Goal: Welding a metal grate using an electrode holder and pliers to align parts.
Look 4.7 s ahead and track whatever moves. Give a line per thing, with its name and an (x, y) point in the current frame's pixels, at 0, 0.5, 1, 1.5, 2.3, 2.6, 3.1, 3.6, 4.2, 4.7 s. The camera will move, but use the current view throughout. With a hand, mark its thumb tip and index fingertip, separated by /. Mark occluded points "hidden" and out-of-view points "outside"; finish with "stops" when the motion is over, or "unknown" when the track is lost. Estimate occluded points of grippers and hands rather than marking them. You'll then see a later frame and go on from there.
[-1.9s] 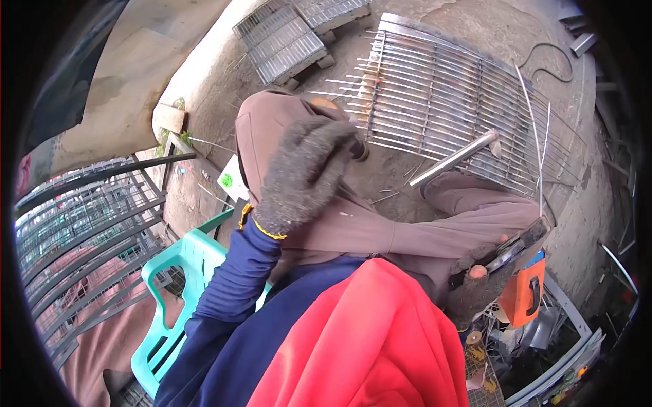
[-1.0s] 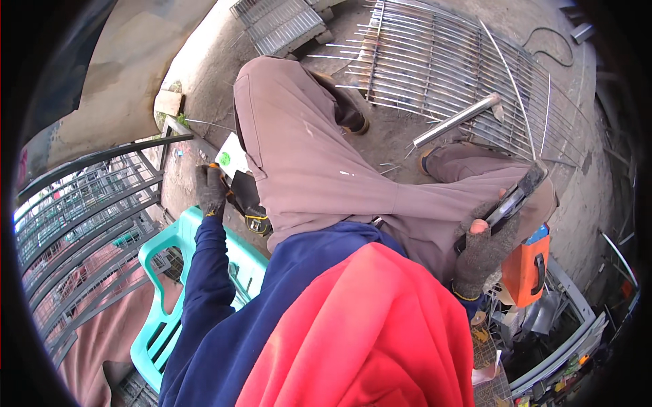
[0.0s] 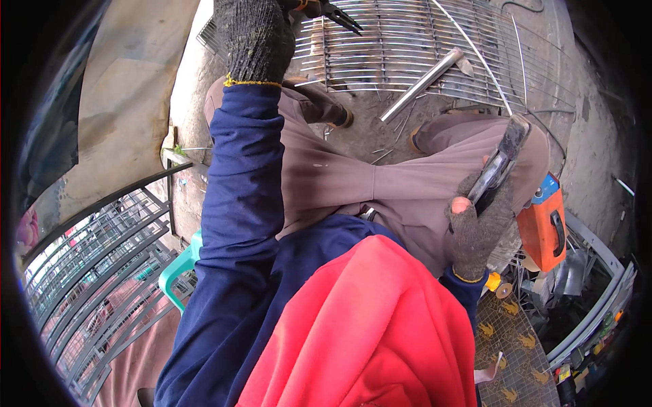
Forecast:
orange-handled needle-nose pliers: (318, 9) (345, 6) (348, 8) (342, 11) outside (343, 2) (350, 2) outside (225, 176) (243, 195)
left hand: outside outside outside outside outside outside outside outside (239, 183)/(226, 176) (255, 195)/(240, 188)
right hand: (453, 193)/(490, 161) (451, 198)/(491, 163) (450, 196)/(486, 161) (451, 194)/(486, 160) (446, 198)/(486, 163) (447, 198)/(484, 160) (444, 196)/(484, 160) (445, 193)/(483, 160) (445, 193)/(477, 164) (444, 193)/(476, 162)

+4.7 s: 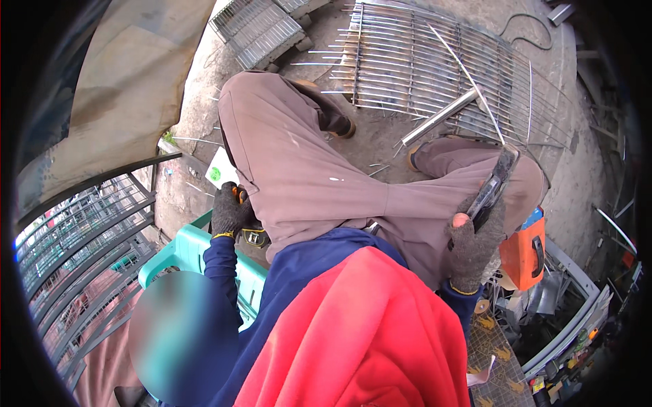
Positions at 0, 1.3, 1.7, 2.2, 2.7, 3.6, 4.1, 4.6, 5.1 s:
steel-handled hammer: (443, 116) (452, 104) (297, 54) (351, 31) (346, 36) (344, 37) stops
electrode holder with welding rod: (492, 188) (496, 189) (502, 193) (497, 184) (488, 171) (459, 174) stops
left hand: (251, 195)/(236, 186) (417, 144)/(413, 130) (262, 29)/(263, 9) (349, 1)/outside (345, 15)/(329, 7) (344, 14)/(324, 10) (333, 20)/(315, 14) (338, 18)/(318, 21) (331, 17)/(317, 19)
right hand: (451, 216)/(480, 190) (451, 215)/(485, 187) (465, 225)/(493, 187) (461, 217)/(485, 183) (448, 218)/(474, 178) (425, 217)/(457, 176) (425, 219)/(457, 176) (425, 217)/(456, 179) (429, 215)/(461, 172)

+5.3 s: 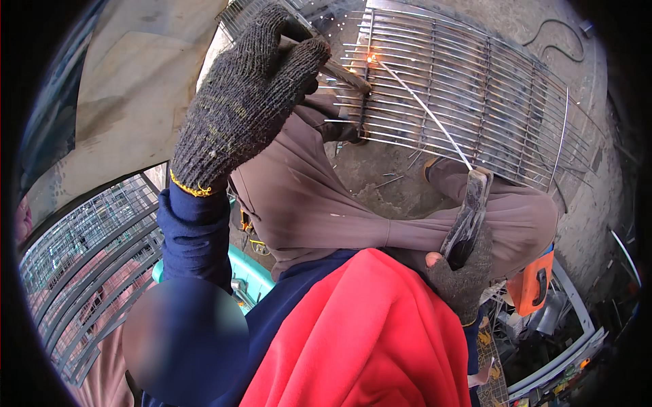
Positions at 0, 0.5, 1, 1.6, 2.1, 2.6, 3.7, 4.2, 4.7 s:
steel-handled hammer: (339, 71) (340, 72) (340, 72) (338, 72) (338, 73) (326, 64) (322, 81) (320, 112) (332, 49)
electrode holder with welding rod: (469, 218) (463, 216) (466, 216) (466, 216) (473, 219) (502, 241) (492, 228) (488, 231) (487, 228)
left hand: (322, 49)/(308, 42) (325, 51)/(306, 49) (325, 49)/(308, 44) (324, 50)/(308, 42) (323, 57)/(307, 53) (300, 47)/(293, 50) (294, 83)/(284, 78) (279, 145)/(269, 128) (289, 79)/(290, 81)
right hand: (424, 259)/(467, 218) (423, 256)/(464, 215) (424, 258)/(464, 218) (422, 258)/(466, 217) (427, 259)/(469, 219) (461, 277)/(482, 232) (448, 265)/(483, 225) (438, 267)/(483, 227) (436, 266)/(484, 223)

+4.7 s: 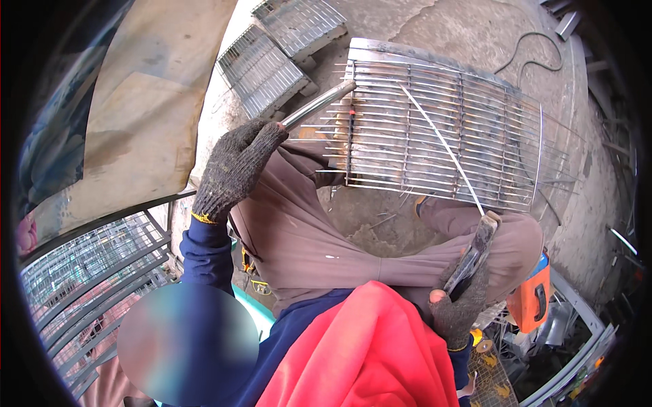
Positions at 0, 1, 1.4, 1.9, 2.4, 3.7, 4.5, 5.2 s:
electrode holder with welding rod: (472, 256) (466, 249) (448, 245) stops
left hand: (280, 135)/(282, 135) (274, 126)/(277, 129) (278, 131)/(278, 130) (268, 146)/(282, 126) (280, 141)/(282, 130) (275, 145)/(284, 128) (275, 135)/(282, 133) (275, 132)/(281, 129)
right hand: (424, 297)/(470, 252) (421, 287)/(459, 251) (417, 287)/(449, 242) (415, 283)/(446, 246) (412, 282)/(444, 246) (411, 282)/(446, 240) (410, 281)/(446, 241) (411, 282)/(444, 246)

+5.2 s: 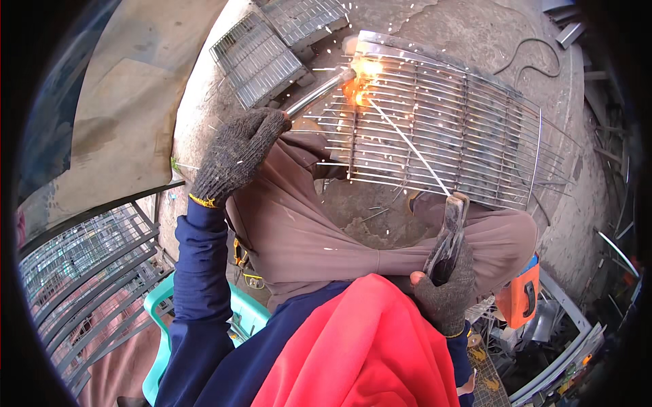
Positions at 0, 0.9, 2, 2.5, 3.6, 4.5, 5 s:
electrode holder with welding rod: (448, 238) (450, 238) (457, 240) (459, 240) (472, 218) (460, 223) (459, 225)
left hand: (277, 120)/(282, 117) (278, 119)/(280, 120) (263, 141)/(274, 111) (261, 139)/(286, 110) (263, 133)/(281, 106) stops
right hand: (411, 277)/(444, 241) (415, 276)/(446, 237) (424, 278)/(452, 243) (421, 276)/(454, 241) (440, 262)/(461, 222) (426, 267)/(454, 227) (425, 269)/(453, 229)

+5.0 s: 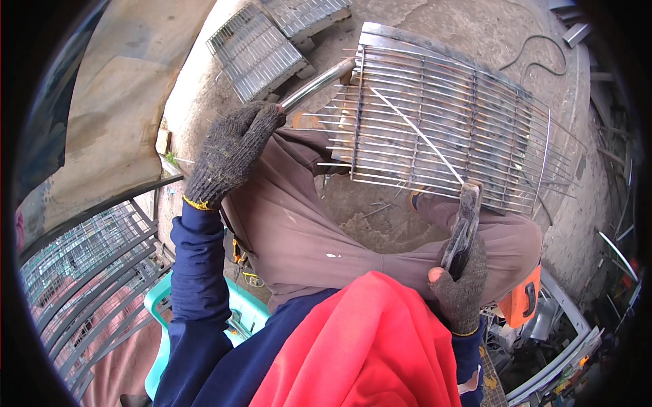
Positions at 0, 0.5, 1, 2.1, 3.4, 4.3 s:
steel-handled hammer: (317, 85) (319, 86) (316, 87) (318, 85) (416, 138) (466, 158)
electrode holder with welding rod: (464, 229) (461, 230) (467, 229) (460, 227) (507, 243) (510, 244)
left hand: (262, 131)/(282, 102) (277, 123)/(279, 115) (268, 125)/(277, 108) (271, 127)/(277, 108) (377, 177)/(367, 162) (222, 223)/(215, 218)
right hand: (427, 274)/(457, 233) (426, 272)/(455, 236) (431, 271)/(460, 232) (425, 272)/(456, 226) (511, 271)/(507, 226) (531, 256)/(507, 208)

